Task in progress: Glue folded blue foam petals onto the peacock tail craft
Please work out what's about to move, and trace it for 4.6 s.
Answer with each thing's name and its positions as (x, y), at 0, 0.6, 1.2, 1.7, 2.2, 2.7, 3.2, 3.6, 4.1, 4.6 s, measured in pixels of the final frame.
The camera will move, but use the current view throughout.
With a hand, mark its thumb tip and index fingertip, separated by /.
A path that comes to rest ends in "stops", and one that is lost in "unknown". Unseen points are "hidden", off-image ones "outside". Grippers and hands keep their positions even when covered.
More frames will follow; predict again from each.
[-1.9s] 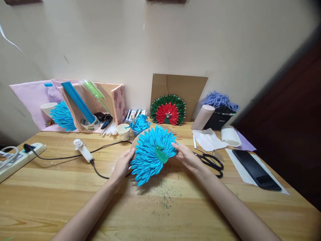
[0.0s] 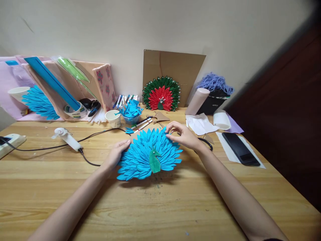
right hand: (167, 135)/(166, 133) (166, 136)/(166, 137) (166, 138)/(165, 139) (165, 141)/(166, 140) (167, 141)/(166, 141) (165, 141)/(165, 141) stops

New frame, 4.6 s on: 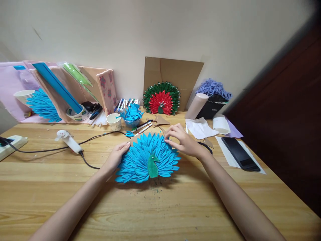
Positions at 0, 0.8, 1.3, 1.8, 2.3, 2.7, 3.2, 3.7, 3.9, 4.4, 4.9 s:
right hand: (166, 141)/(165, 142) (167, 142)/(165, 143) (166, 143)/(164, 143) (165, 144)/(164, 143) (165, 143)/(165, 142) (167, 136)/(169, 135) (166, 136)/(166, 140) stops

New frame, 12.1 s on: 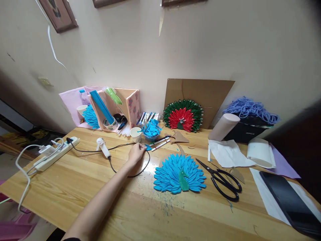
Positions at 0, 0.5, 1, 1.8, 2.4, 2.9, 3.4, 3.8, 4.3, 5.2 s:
white hot glue gun: (103, 148) (103, 148) (103, 148) (103, 148) (103, 148) (102, 149) (102, 161) stops
folded blue foam petal: (147, 147) (142, 150) (135, 156) (126, 158) (113, 164) (88, 160) (85, 161) stops
left hand: (147, 147)/(144, 150) (141, 148)/(139, 150) (131, 156)/(132, 153) (122, 159)/(124, 157) (109, 164)/(111, 161) (83, 159)/(82, 158) (81, 161)/(79, 161) stops

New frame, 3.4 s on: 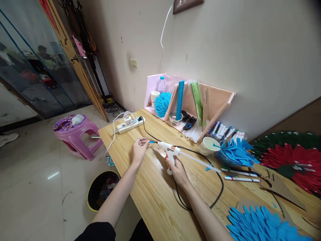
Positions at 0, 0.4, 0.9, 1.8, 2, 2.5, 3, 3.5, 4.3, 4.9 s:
white hot glue gun: (170, 152) (169, 152) (169, 152) (170, 151) (170, 151) (169, 152) (168, 152) (169, 151) (167, 135) (165, 135)
folded blue foam petal: (152, 142) (153, 143) (152, 142) (151, 142) (151, 142) (152, 142) (151, 141) (152, 142) (145, 138) (188, 164)
left hand: (150, 141)/(147, 139) (151, 141)/(148, 140) (150, 141)/(147, 140) (149, 141)/(146, 139) (149, 141)/(146, 139) (150, 142)/(147, 140) (149, 141)/(147, 140) (149, 141)/(147, 140) (143, 139)/(141, 137) (186, 164)/(181, 158)
right hand: (167, 158)/(165, 157) (167, 158)/(165, 157) (168, 158)/(165, 160) (168, 158)/(165, 158) (168, 158)/(165, 157) (167, 158)/(164, 158) (167, 159)/(164, 157) (167, 159)/(165, 157) (164, 139)/(163, 140) (223, 180)/(218, 178)

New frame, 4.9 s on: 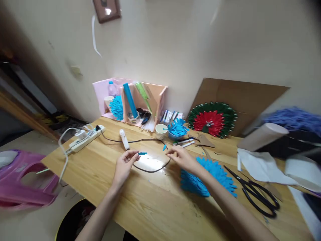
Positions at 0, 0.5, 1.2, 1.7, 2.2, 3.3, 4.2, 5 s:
blue foam peacock craft: (207, 178) (207, 178) (201, 176) (201, 175) (201, 177) (213, 178) stops
folded blue foam petal: (142, 154) (207, 149) (199, 139) (197, 139) (198, 141) (215, 159) (225, 159) (247, 150)
left hand: (139, 155)/(138, 152) (203, 147)/(200, 145) (198, 140)/(193, 138) (196, 139)/(192, 137) (197, 142)/(193, 140) (215, 160)/(216, 162) (226, 158)/(225, 158) (198, 156)/(193, 155)
right hand: (169, 154)/(167, 154) (234, 169)/(232, 171) (220, 158)/(224, 166) (219, 158)/(218, 161) (218, 156)/(217, 158) (219, 162)/(217, 158) (224, 160)/(223, 155) (251, 151)/(244, 145)

